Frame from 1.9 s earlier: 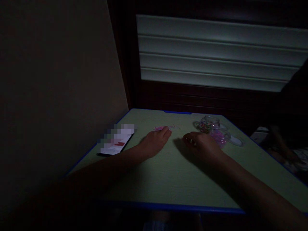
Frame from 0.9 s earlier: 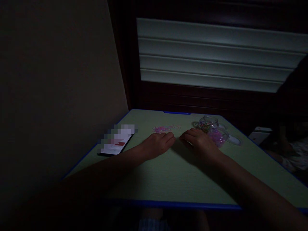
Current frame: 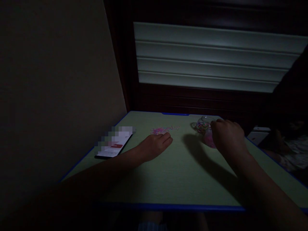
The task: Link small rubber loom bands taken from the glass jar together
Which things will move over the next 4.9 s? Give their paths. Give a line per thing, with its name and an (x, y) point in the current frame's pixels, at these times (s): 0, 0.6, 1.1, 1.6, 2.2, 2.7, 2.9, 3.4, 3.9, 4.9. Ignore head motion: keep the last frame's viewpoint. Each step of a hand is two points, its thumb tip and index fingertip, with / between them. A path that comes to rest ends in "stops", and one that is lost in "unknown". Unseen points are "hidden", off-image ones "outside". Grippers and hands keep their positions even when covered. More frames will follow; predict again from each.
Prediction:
left hand: (166, 142)/(170, 142) (165, 142)/(169, 142) (165, 142)/(168, 142) (162, 140)/(164, 141) (148, 133)/(149, 134) (152, 136)/(151, 137) (150, 136)/(151, 137) (150, 137)/(152, 137) (155, 137)/(153, 138) (168, 146)/(168, 145)
right hand: (214, 130)/(213, 131) (222, 130)/(220, 132) (214, 131)/(213, 132) (185, 144)/(183, 147) (186, 142)/(185, 147) (186, 143)/(184, 146) (185, 142)/(184, 146) (185, 143)/(184, 146) (185, 142)/(183, 145) (179, 145)/(173, 136)

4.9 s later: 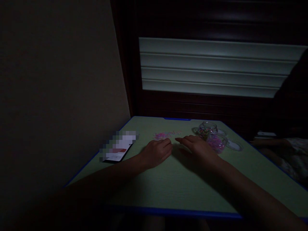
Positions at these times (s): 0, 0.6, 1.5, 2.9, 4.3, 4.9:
right hand: (182, 150)/(175, 141) (182, 151)/(181, 153) (182, 150)/(181, 152) (222, 132)/(221, 135) unknown

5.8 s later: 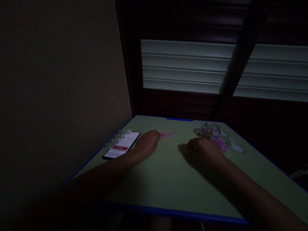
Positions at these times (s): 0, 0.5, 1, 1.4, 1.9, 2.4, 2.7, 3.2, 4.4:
left hand: (158, 138)/(159, 139) (161, 139)/(160, 139) (161, 139)/(160, 138) (160, 139)/(159, 139) (163, 140)/(161, 140) (166, 144)/(167, 143) (168, 150)/(172, 149) (170, 159)/(176, 157) (169, 151)/(172, 151)
right hand: (189, 146)/(190, 151) (189, 147)/(188, 151) (185, 148)/(187, 153) (186, 148)/(188, 153) (186, 148)/(187, 152) (186, 147)/(187, 152) (185, 149)/(183, 151) (184, 153)/(174, 147) (183, 152)/(181, 154)

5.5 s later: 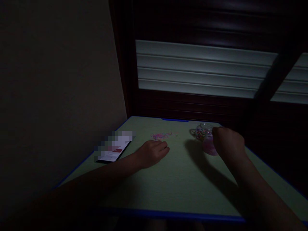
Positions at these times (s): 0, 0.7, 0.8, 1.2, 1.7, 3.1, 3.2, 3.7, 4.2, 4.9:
left hand: (164, 151)/(165, 152) (164, 150)/(165, 151) (164, 150)/(164, 151) (164, 151)/(163, 152) (154, 139)/(154, 140) (148, 142)/(151, 142) (148, 142)/(151, 142) (149, 142)/(151, 142) (150, 141)/(152, 141) (150, 141)/(153, 141)
right hand: (217, 135)/(216, 137) (214, 138)/(214, 138) (208, 139)/(207, 139) (182, 152)/(182, 155) (180, 153)/(182, 157) stops

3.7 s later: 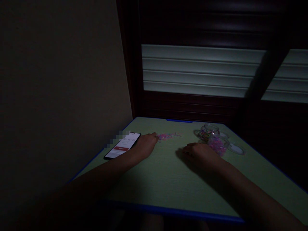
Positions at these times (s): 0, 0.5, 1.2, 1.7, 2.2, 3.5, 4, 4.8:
small pink loom band: hidden hidden hidden (171, 142) (176, 147) (184, 145) hidden hidden
left hand: (154, 141)/(156, 142) (156, 141)/(157, 141) (156, 141)/(159, 141) (167, 144)/(168, 144) (170, 148)/(170, 147) (171, 150)/(172, 150) stops
right hand: (184, 153)/(186, 157) (184, 154)/(186, 157) (185, 153)/(186, 157) (186, 148)/(185, 150) (183, 152)/(183, 153) (188, 147)/(187, 150) (216, 138)/(215, 138) (226, 137)/(223, 139)

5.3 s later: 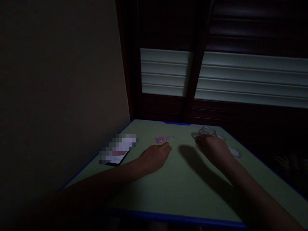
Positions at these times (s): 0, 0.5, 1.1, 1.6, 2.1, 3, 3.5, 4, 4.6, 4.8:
left hand: (167, 153)/(168, 153) (163, 149)/(164, 148) (153, 140)/(154, 141) (154, 139)/(152, 143) (154, 140)/(152, 142) (150, 144)/(153, 143) (150, 146)/(156, 143) (163, 152)/(167, 150) (167, 155)/(171, 153) (167, 156)/(171, 154)

